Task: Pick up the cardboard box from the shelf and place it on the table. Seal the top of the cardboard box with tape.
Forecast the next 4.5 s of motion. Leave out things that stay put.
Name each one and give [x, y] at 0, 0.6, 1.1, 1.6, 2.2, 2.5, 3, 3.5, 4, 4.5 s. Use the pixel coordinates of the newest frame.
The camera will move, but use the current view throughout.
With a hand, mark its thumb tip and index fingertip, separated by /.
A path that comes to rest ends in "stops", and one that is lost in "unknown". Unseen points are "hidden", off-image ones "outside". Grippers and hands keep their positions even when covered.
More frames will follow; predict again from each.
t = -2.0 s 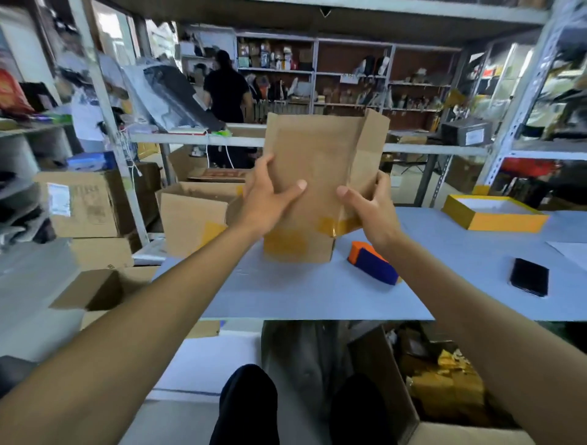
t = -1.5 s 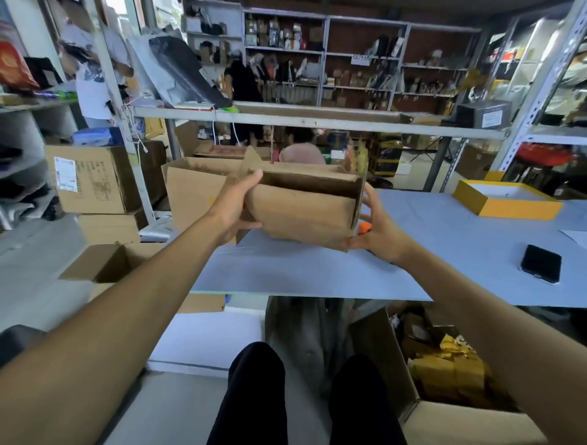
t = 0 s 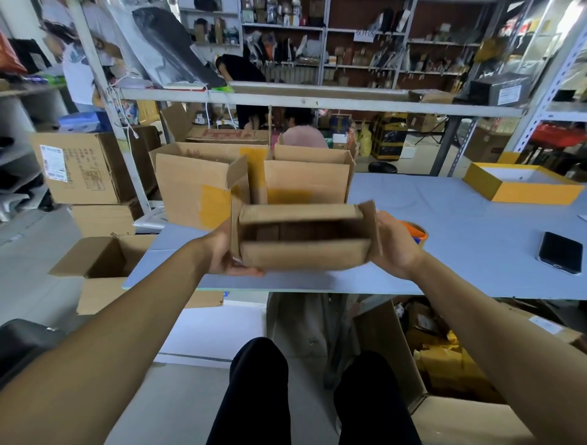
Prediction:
small brown cardboard box with yellow tape: [305, 237] [306, 205] [300, 223] [291, 249] [294, 244] [293, 233] [297, 229] [288, 256] [299, 249] [302, 247]
blue and orange tape dispenser: [415, 234] [415, 234] [415, 234] [415, 234] [415, 234] [415, 234] [415, 234] [381, 225] [391, 213] [382, 206]
left hand: [252, 220]/[263, 247] [255, 191]/[270, 194] [253, 213]/[268, 195] [252, 218]/[276, 212] [216, 175]/[240, 188] [292, 202]/[276, 173] [312, 230]/[291, 188] [331, 231]/[323, 222] [340, 203]/[335, 207] [348, 196]/[352, 196]
right hand: [364, 210]/[339, 212] [353, 215]/[345, 214] [346, 219]/[348, 214] [334, 219]/[335, 206] [333, 210]/[334, 204] [330, 207]/[335, 203] [327, 214]/[343, 192] [384, 236]/[382, 215] [389, 213]/[390, 192] [376, 222]/[381, 185]

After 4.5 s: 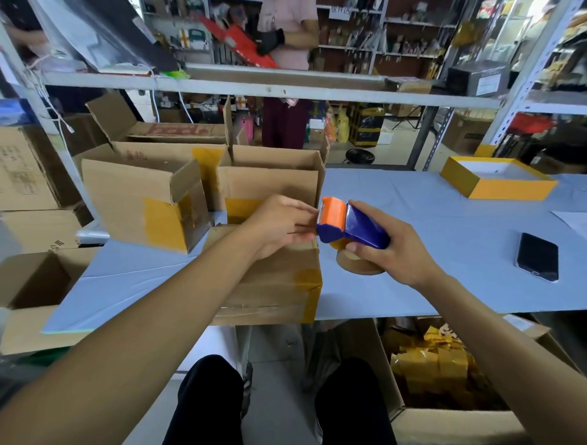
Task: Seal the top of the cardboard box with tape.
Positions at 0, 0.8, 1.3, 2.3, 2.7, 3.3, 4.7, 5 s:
small brown cardboard box with yellow tape: [264, 277] [264, 277] [266, 276] [262, 277] [261, 278] [262, 279] [256, 286] [258, 287]
blue and orange tape dispenser: [354, 234] [371, 233] [351, 241] [354, 251] [352, 249] [372, 234] [359, 278] [357, 277]
left hand: [316, 213]/[321, 213] [278, 224]/[277, 220] [316, 223]/[312, 228] [323, 224]/[305, 243] [323, 229]/[305, 245] [324, 238]/[314, 251] [278, 251]/[261, 240] [327, 268]/[331, 244]
right hand: [349, 246]/[354, 202] [370, 237]/[363, 208] [348, 248]/[339, 220] [346, 255]/[335, 232] [346, 252]/[338, 224] [368, 233]/[367, 209] [361, 278]/[348, 244] [357, 277]/[349, 245]

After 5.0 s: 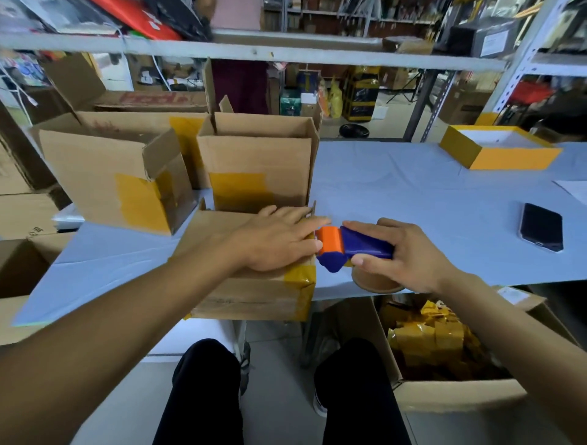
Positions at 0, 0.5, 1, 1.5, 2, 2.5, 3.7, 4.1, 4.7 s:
small brown cardboard box with yellow tape: [248, 268] [247, 267] [245, 268] [258, 260] stops
blue and orange tape dispenser: [358, 252] [358, 262] [350, 261] [395, 224] [356, 212] [371, 221] [371, 250] [350, 256] [358, 226]
left hand: [323, 244]/[327, 219] [329, 255]/[326, 246] [328, 256]/[321, 253] [330, 210]/[321, 212] [303, 198]/[311, 205] [266, 209]/[266, 207] [332, 241]/[334, 233] [331, 242]/[331, 246] [335, 237]/[328, 237]
right hand: [357, 253]/[347, 219] [359, 269]/[344, 231] [343, 269]/[335, 235] [390, 216]/[381, 186] [355, 208]/[347, 173] [367, 221]/[356, 185] [371, 250]/[357, 219] [337, 265]/[326, 239] [363, 236]/[357, 205]

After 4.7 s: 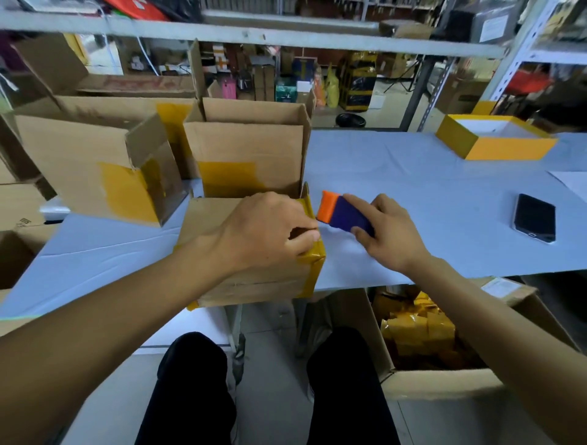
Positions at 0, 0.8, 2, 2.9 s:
small brown cardboard box with yellow tape: [250, 252] [200, 274] [183, 277] [225, 208]
blue and orange tape dispenser: [350, 217] [357, 231] stops
left hand: [326, 229]/[319, 229] [211, 293]/[222, 260] [211, 295]/[197, 251] [189, 243]/[153, 161]
right hand: [356, 228]/[350, 196] [236, 283]/[230, 241] [222, 292]/[204, 244] [271, 232]/[255, 178]

